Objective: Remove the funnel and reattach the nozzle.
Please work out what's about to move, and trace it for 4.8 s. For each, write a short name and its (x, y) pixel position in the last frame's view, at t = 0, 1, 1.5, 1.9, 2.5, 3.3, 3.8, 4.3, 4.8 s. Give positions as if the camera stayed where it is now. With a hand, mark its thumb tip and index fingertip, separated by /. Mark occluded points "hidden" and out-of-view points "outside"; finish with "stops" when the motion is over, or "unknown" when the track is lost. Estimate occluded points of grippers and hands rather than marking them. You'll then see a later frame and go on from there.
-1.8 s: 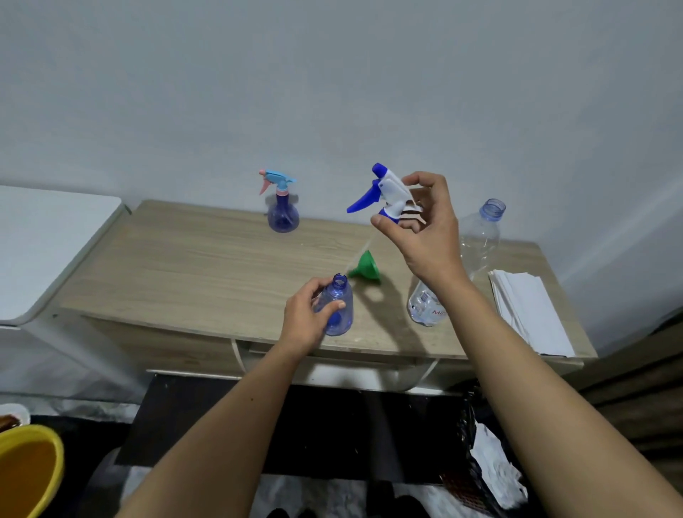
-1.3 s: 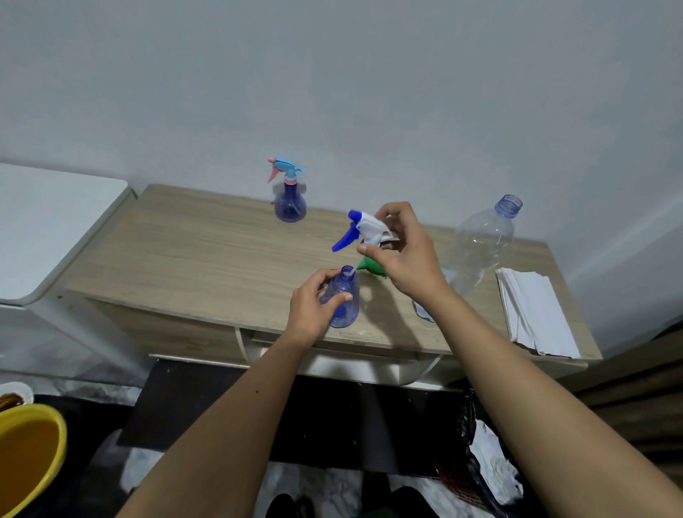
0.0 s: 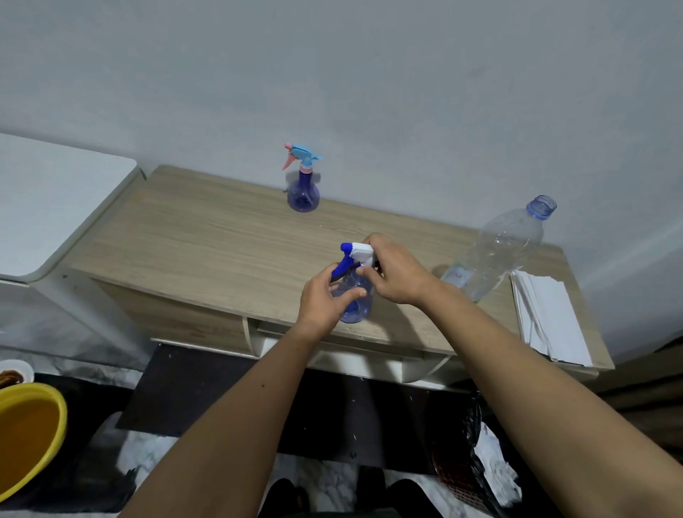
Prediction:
white and blue spray nozzle: (360, 254) (374, 247) stops
left hand: (364, 293)/(355, 269) (366, 294)/(355, 265) (365, 294)/(354, 267) (365, 294)/(356, 267) (365, 294)/(355, 267) (367, 292)/(357, 265) (367, 293)/(357, 266) (370, 293)/(357, 267) (317, 292)/(302, 268)
right hand: (360, 268)/(367, 258) (369, 279)/(371, 262) (361, 276)/(374, 265) (358, 277)/(376, 265) (364, 279)/(366, 263) (372, 279)/(372, 265) (369, 279)/(371, 266) (368, 277)/(371, 262) (368, 275)/(379, 266)

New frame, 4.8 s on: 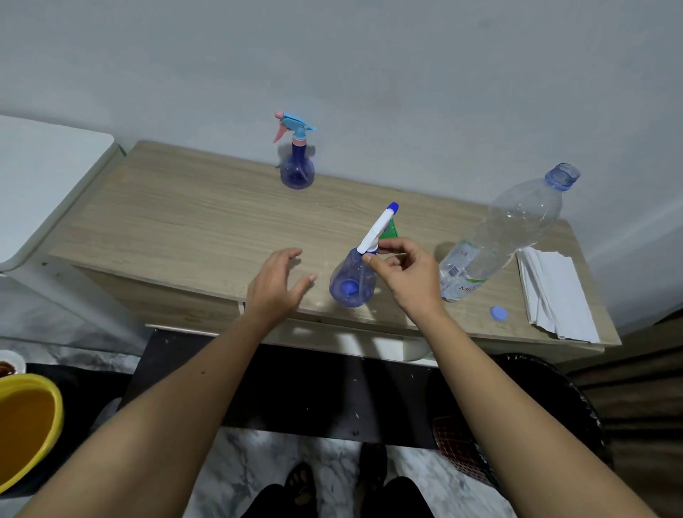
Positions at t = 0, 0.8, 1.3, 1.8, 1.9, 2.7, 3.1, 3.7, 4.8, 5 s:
tall translucent blue spray bottle: (352, 281) (344, 273) (343, 310) (340, 319) (339, 319) (338, 315) (344, 319) (342, 299) (356, 186) (356, 181)
white and blue spray nozzle: (377, 230) (368, 221) (331, 224) (314, 237) (315, 238) (319, 233) (317, 238) (326, 222) (364, 132) (364, 134)
left hand: (314, 276)/(297, 252) (287, 260)/(262, 234) (287, 261)/(264, 234) (287, 260)/(265, 233) (287, 260)/(264, 234) (287, 259)/(264, 233) (286, 260)/(265, 234) (286, 260)/(265, 235) (365, 204)/(351, 178) (368, 196)/(352, 171)
right hand: (368, 257)/(379, 247) (352, 245)/(374, 218) (329, 242)/(332, 239) (316, 250)/(317, 264) (315, 251)/(319, 267) (322, 247)/(322, 260) (318, 251)/(319, 262) (320, 249)/(324, 241) (366, 155)/(367, 151) (366, 155)/(368, 150)

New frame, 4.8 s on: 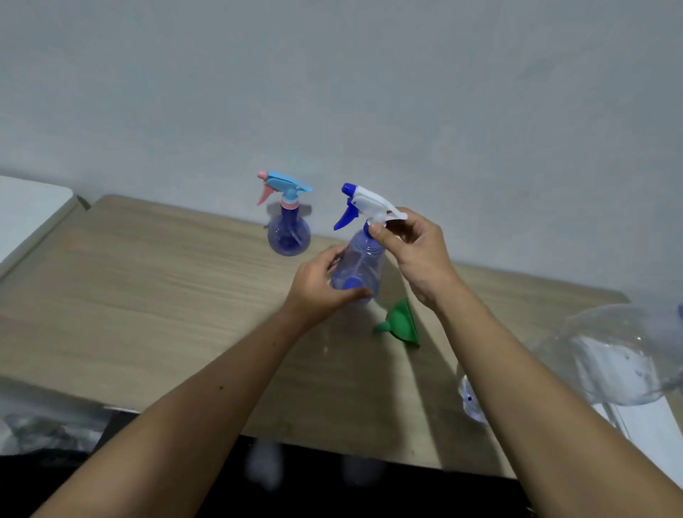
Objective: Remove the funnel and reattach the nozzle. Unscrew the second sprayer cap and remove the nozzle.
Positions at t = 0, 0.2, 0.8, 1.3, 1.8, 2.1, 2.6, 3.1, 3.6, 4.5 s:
tall translucent blue spray bottle: (360, 267) (361, 255) (364, 247) stops
round purple spray bottle: (288, 233) (288, 233) (288, 233) (288, 233) (288, 233) (284, 234) (290, 258) (326, 344) (370, 407) (372, 403)
light blue and pink spray nozzle: (285, 185) (285, 185) (285, 185) (285, 185) (285, 185) (286, 185) (286, 203) (329, 296) (396, 383) (407, 409)
left hand: (372, 289)/(354, 251) (375, 276)/(356, 239) (377, 267)/(353, 233) (364, 274)/(328, 232) (292, 271)/(263, 241) (294, 248)/(258, 212) (302, 272)/(278, 235) (336, 370)/(313, 323) (387, 444)/(364, 384) (383, 451)/(365, 382)
right hand: (373, 230)/(375, 223) (373, 225)/(377, 218) (376, 214)/(378, 207) (374, 235)/(394, 214) (313, 249)/(331, 232) (285, 218)/(303, 195) (289, 227)/(295, 216) (325, 325)/(334, 307) (389, 410)/(397, 378) (386, 419)/(411, 395)

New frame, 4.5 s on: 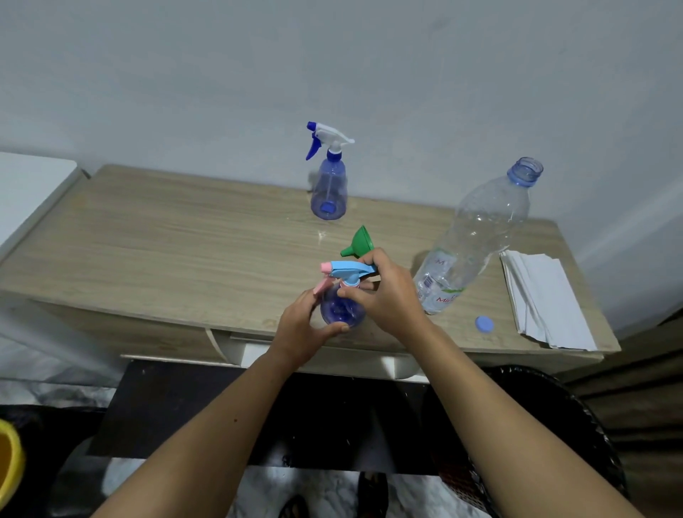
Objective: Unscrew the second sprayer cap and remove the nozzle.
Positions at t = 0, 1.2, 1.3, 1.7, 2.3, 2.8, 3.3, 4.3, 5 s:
light blue and pink spray nozzle: (349, 270) (348, 269) (347, 269) (346, 269) (347, 276) (363, 241) (414, 194) (386, 292) (384, 290)
right hand: (341, 293)/(357, 272) (346, 288)/(358, 271) (342, 290)/(356, 270) (346, 290)/(356, 270) (348, 293)/(350, 267) (354, 261)/(382, 235) (404, 222)/(435, 200) (383, 301)/(404, 287) (381, 293)/(395, 281)

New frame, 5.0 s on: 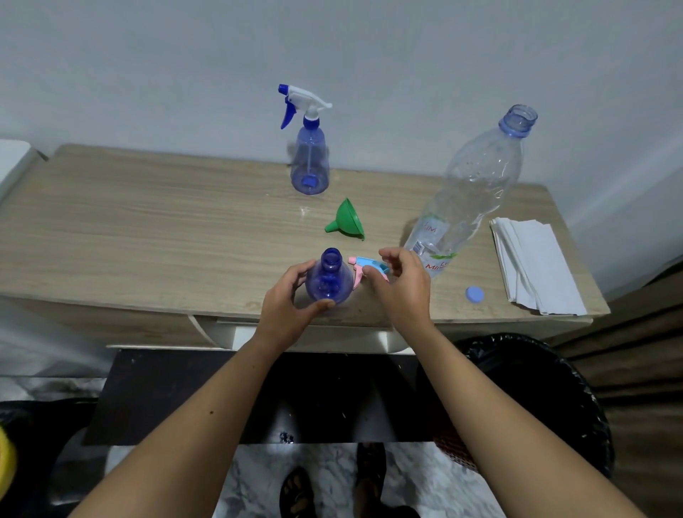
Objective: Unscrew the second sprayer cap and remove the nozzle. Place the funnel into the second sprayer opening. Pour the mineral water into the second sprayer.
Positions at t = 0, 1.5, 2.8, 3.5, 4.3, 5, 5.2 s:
green plastic funnel: (346, 220) (355, 224) (334, 239) stops
large clear mineral water bottle: (471, 190) (471, 190) (471, 190) (471, 190) (468, 195) (440, 242) (451, 260)
right hand: (367, 269)/(381, 255) (368, 243)/(366, 233) (342, 266)/(340, 251) (431, 239)/(478, 232) (420, 226)/(480, 191) (432, 280)/(454, 218) (445, 292)/(460, 230)

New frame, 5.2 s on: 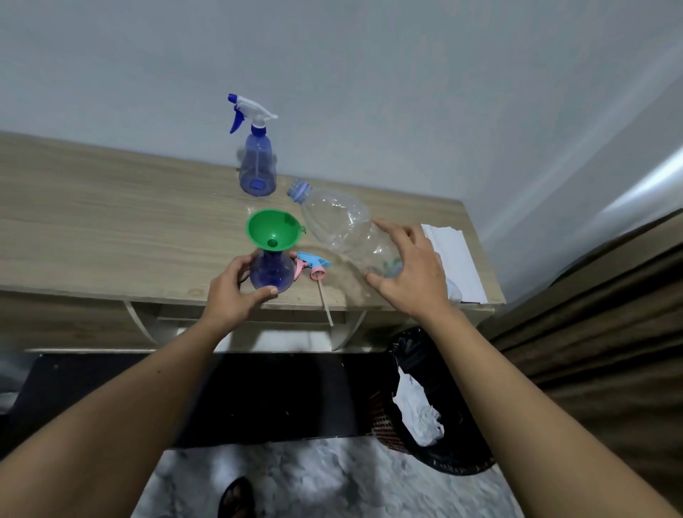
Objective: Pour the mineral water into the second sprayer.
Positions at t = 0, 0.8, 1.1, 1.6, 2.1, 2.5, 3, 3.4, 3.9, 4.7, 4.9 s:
large clear mineral water bottle: (360, 235) (379, 263) (384, 264) (384, 260) (385, 263) (387, 264) (382, 265) (377, 264) (357, 238) (368, 174) (369, 173)
right hand: (366, 272)/(377, 221) (387, 288)/(385, 236) (393, 287)/(389, 235) (393, 286)/(390, 233) (396, 287)/(391, 235) (397, 288)/(392, 235) (393, 289)/(391, 235) (386, 289)/(388, 236) (359, 275)/(380, 223) (348, 203)/(384, 174) (350, 202)/(385, 174)

